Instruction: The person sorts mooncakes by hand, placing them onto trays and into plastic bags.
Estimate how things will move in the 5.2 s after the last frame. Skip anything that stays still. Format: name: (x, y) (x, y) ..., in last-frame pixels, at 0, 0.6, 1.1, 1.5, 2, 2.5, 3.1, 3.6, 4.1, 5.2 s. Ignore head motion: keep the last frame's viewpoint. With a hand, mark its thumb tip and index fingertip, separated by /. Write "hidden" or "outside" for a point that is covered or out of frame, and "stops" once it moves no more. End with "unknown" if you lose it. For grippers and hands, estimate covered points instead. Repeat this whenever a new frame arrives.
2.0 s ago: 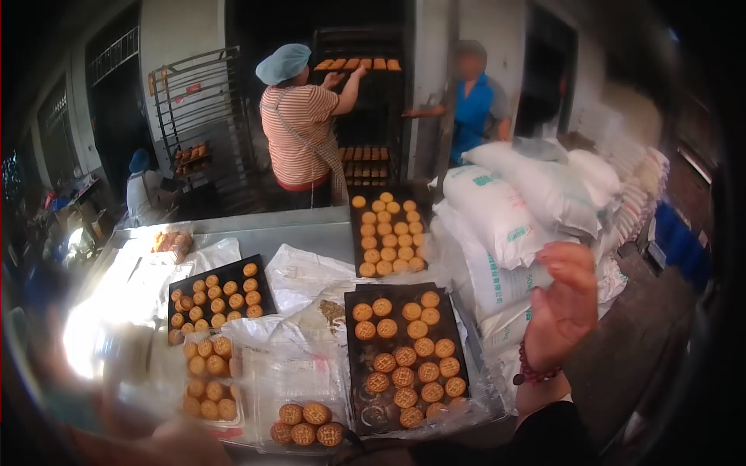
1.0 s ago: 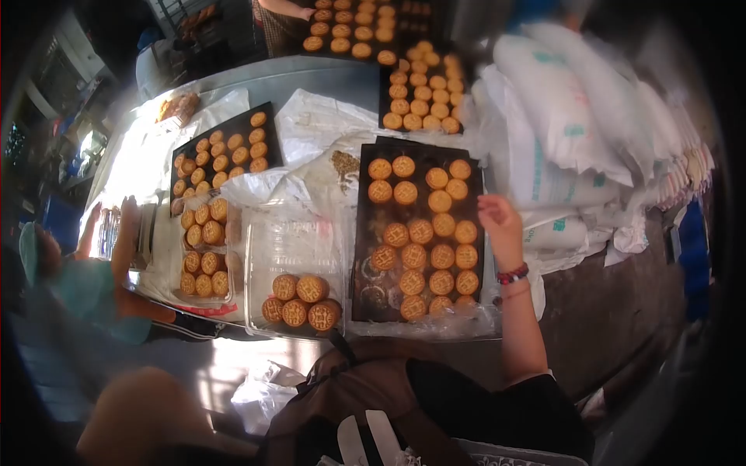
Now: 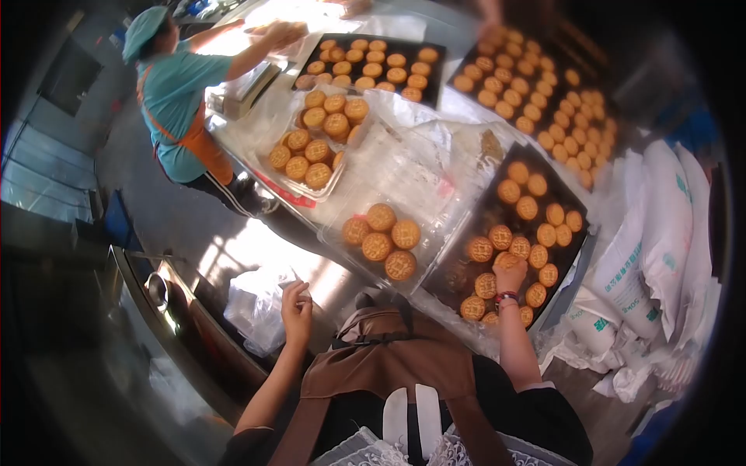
round golden mooncake: (506, 262) (446, 237) (376, 209) (400, 229) (424, 250) stops
round golden mooncake: (479, 248) (479, 248) (479, 248) (479, 248) (479, 248) (486, 245) (366, 201) stops
left hand: (308, 302)/(307, 286) (287, 327)/(284, 314) (283, 341)/(277, 329) (286, 319)/(284, 306) (287, 316)/(284, 302) (291, 322)/(289, 307) (291, 332)/(287, 320) (297, 337)/(296, 330) (270, 292)/(267, 284) (282, 344)/(280, 339)
right hand: (498, 266)/(518, 255) (379, 226)/(366, 208) (367, 225)/(368, 195) (420, 239)/(433, 225) (490, 254)/(501, 242) (474, 252)/(494, 239) (354, 208)/(356, 193) (456, 228)/(460, 219) (477, 277)/(486, 271) (426, 241)/(432, 237)

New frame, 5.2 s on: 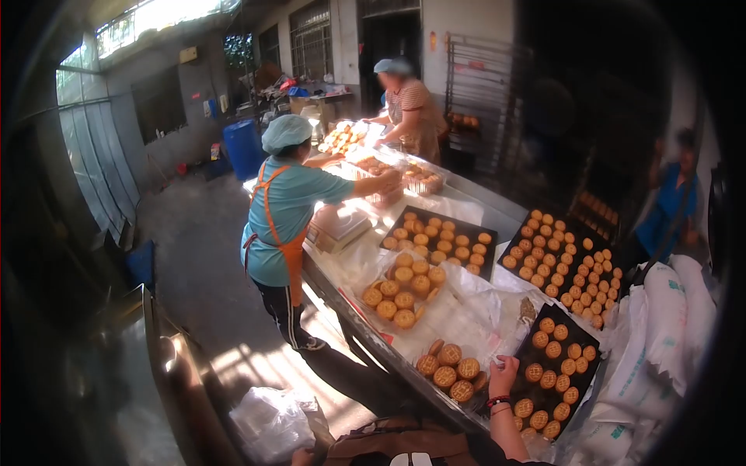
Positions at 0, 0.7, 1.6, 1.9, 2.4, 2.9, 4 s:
clear plastic clamshell box: (463, 346) (463, 346) (463, 346) (467, 347) (475, 343) (483, 344) (496, 324)
left hand: (316, 453)/(313, 449) (351, 422)/(349, 412) (446, 396)/(427, 389) (437, 393)/(427, 390) (448, 380)/(444, 381) (437, 370)/(431, 369) (535, 232)/(533, 219)
right hand: (493, 364)/(498, 360) (531, 369)/(527, 371) (524, 313)/(526, 312) (496, 304)/(504, 299) (505, 311)/(509, 309) (521, 317)/(528, 317) (627, 300)/(638, 290)

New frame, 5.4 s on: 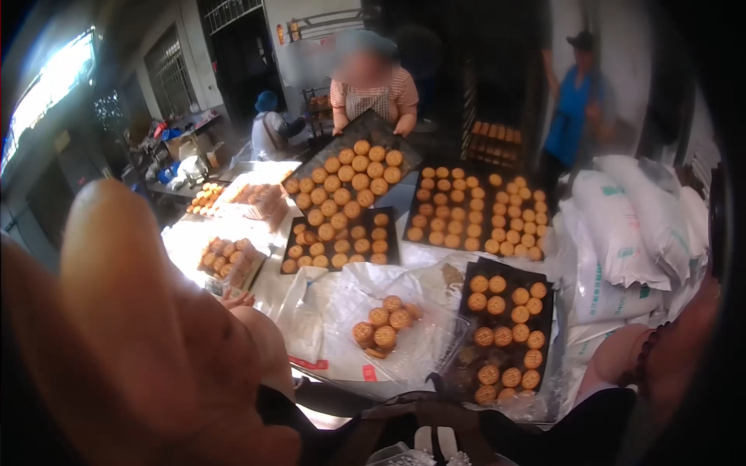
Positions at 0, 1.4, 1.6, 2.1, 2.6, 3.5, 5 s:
round golden mooncake: (484, 337) (484, 337) (484, 337) (484, 337) (484, 337) (484, 337) (370, 374)

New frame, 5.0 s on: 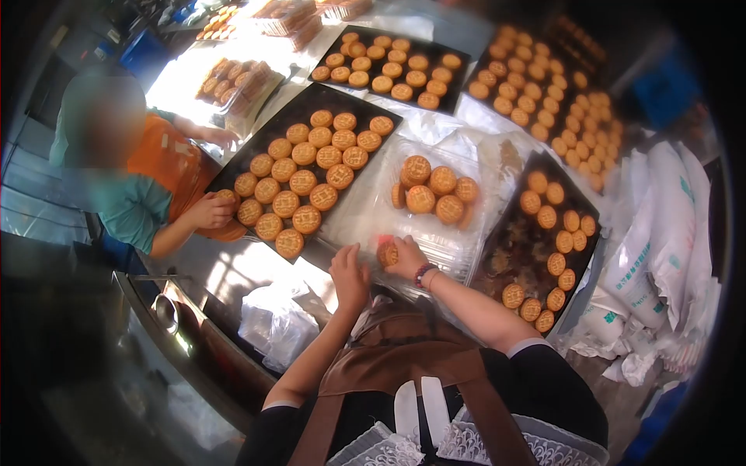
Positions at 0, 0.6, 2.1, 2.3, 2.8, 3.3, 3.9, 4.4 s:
left hand: (363, 265)/(356, 243) (368, 251)/(373, 232) (368, 243)/(362, 221) stops
right hand: (389, 270)/(393, 243) (410, 271)/(407, 250) (433, 274)/(432, 256) (431, 269)/(431, 263) (549, 264)/(562, 258) (542, 267)/(563, 256) (536, 218)/(553, 200) (523, 254)/(537, 234)

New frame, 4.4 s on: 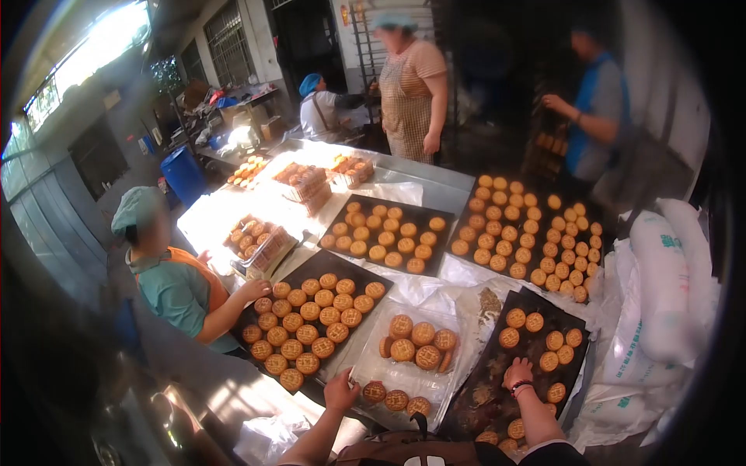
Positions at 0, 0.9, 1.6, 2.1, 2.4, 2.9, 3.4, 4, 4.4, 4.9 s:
right hand: (504, 382)/(517, 362) (384, 383)/(376, 378) (394, 391)/(383, 378) (397, 390)/(385, 381) (389, 387)/(382, 380) (379, 375)/(380, 369) (381, 381)/(377, 375) (407, 399)/(414, 381) (418, 400)/(417, 394) (434, 403)/(434, 396)

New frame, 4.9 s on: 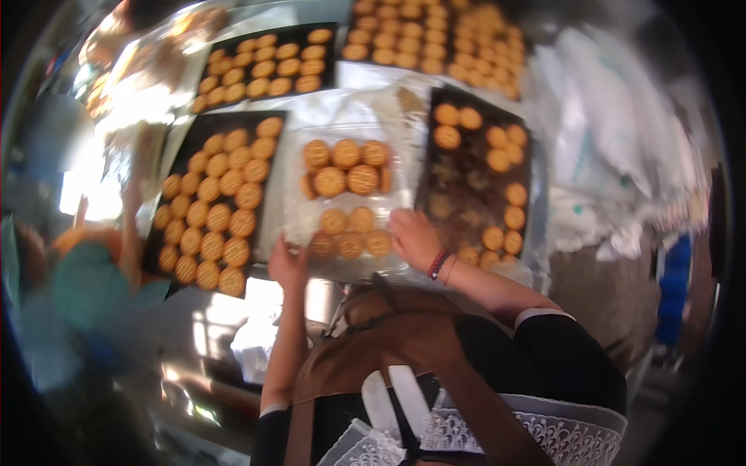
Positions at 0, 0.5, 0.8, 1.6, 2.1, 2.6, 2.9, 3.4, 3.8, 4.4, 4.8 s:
round golden mooncake: hidden (515, 242) (510, 241) (474, 215) (317, 247) stops
round golden mooncake: hidden (489, 237) hidden hidden hidden hidden (345, 248) (350, 245) stops
round golden mooncake: hidden (466, 259) (466, 259) (466, 259) (466, 259) (466, 259) (466, 259) (466, 259) (466, 259) (462, 243) (372, 244)
right hand: (401, 235)/(398, 228) (484, 249)/(495, 229) (503, 247)/(518, 231) (470, 230)/(476, 205) (332, 234)/(311, 227) (331, 255)/(310, 236) (353, 256)/(333, 236) (466, 205)/(463, 200) (480, 266)/(486, 248) (455, 255)/(462, 232) (380, 255)/(368, 230)

